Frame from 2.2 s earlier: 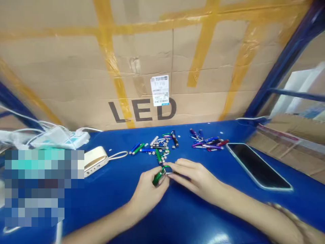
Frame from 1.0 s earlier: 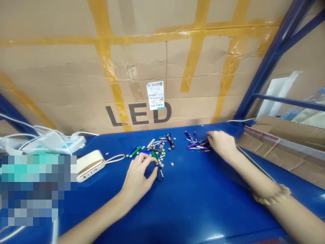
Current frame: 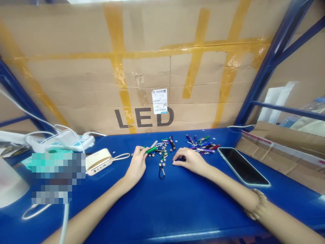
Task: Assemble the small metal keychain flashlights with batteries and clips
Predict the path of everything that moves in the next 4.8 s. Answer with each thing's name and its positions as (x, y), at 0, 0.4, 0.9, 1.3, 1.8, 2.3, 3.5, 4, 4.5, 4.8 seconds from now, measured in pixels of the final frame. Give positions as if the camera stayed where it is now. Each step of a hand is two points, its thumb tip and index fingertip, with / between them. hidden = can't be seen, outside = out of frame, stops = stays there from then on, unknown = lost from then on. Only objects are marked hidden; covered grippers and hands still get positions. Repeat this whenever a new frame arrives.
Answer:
green flashlight body: (151, 150) (151, 158) (149, 166) (152, 172) (149, 173) (149, 168) stops
silver button battery: (173, 163) (170, 164) (154, 169) (158, 175) (152, 178) (152, 178) hidden hidden hidden hidden
left hand: (146, 152)/(152, 149) (158, 152)/(160, 155) (157, 157)/(154, 157) (158, 166)/(154, 161) stops
right hand: (173, 163)/(174, 162) (170, 162)/(171, 162) (157, 165)/(151, 164) (159, 169)/(157, 166) (155, 174)/(155, 173) (155, 174)/(152, 173) (154, 176)/(153, 174) (153, 174)/(151, 174) (155, 177)/(150, 176) (154, 173)/(152, 170)

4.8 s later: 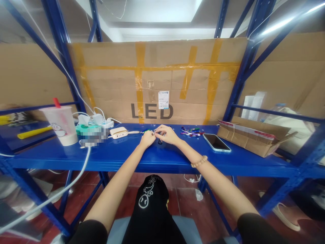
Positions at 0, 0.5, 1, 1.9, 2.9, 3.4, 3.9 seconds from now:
right hand: (156, 134)/(154, 133) (165, 132)/(165, 131) (163, 137)/(162, 136) (157, 133)/(156, 133) stops

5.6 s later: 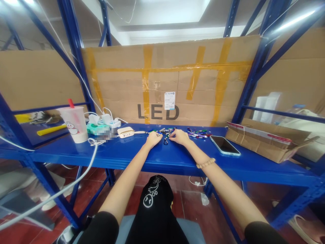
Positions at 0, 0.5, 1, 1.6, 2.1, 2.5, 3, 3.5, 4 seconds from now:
green flashlight body: hidden (158, 135) (158, 135) (158, 134) (157, 133) (155, 133) (152, 131) (153, 133) (156, 133)
right hand: (170, 138)/(169, 138) (168, 136)/(168, 136) (161, 135)/(161, 135) (161, 136)/(159, 136) (171, 131)/(169, 130) (165, 137)/(162, 136) (173, 134)/(173, 131) (172, 136)/(172, 132) (174, 135)/(175, 134)

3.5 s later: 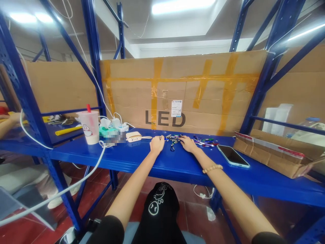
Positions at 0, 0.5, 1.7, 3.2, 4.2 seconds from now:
green flashlight body: (160, 138) (163, 139) (168, 142) (165, 138) (167, 136)
left hand: (165, 139)/(162, 138) (167, 142)/(164, 140) (170, 143)/(168, 141) (168, 139)/(165, 136) (171, 141)/(170, 137)
right hand: (179, 142)/(179, 139) (180, 141)/(182, 141) (166, 137)/(166, 138) (168, 135)/(167, 135) (169, 135)/(169, 136)

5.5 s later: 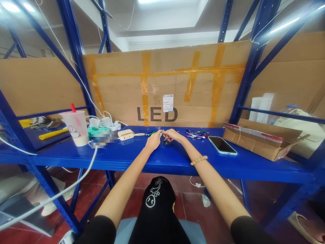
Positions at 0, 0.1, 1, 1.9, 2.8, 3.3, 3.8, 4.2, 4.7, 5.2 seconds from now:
green flashlight body: (161, 134) (161, 133) (162, 133) (161, 131) (162, 134) (162, 133) (153, 129) (154, 131) (155, 132) (157, 132)
left hand: (164, 136)/(163, 132) (164, 135)/(162, 132) (165, 137)/(165, 134) (164, 134)/(163, 131) (165, 137)/(165, 134) (165, 136)/(164, 133) (154, 128)/(156, 129) (155, 128)/(158, 131) (159, 129)/(159, 131) (162, 133)/(161, 132)
right hand: (161, 132)/(161, 134) (162, 128)/(162, 133) (163, 133)/(164, 133) (161, 130)/(162, 132) (161, 134)/(168, 139) (160, 130)/(166, 137) (173, 134)/(177, 138) (170, 132)/(170, 129) (168, 132)/(168, 130) (165, 126)/(164, 128)

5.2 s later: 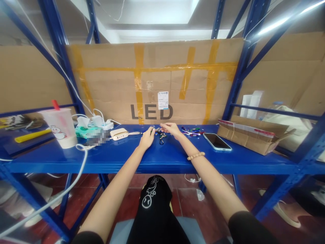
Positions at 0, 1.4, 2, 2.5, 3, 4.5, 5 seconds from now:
flashlight end cap with carabiner clip: (162, 129) (161, 133) (162, 135) (161, 132) (159, 130) (160, 131) (162, 133)
right hand: (160, 124)/(160, 126) (156, 129)/(158, 130) (156, 129)/(162, 136) (157, 125)/(159, 132) (157, 128)/(157, 127) (156, 133)/(158, 133) (160, 134)/(162, 136)

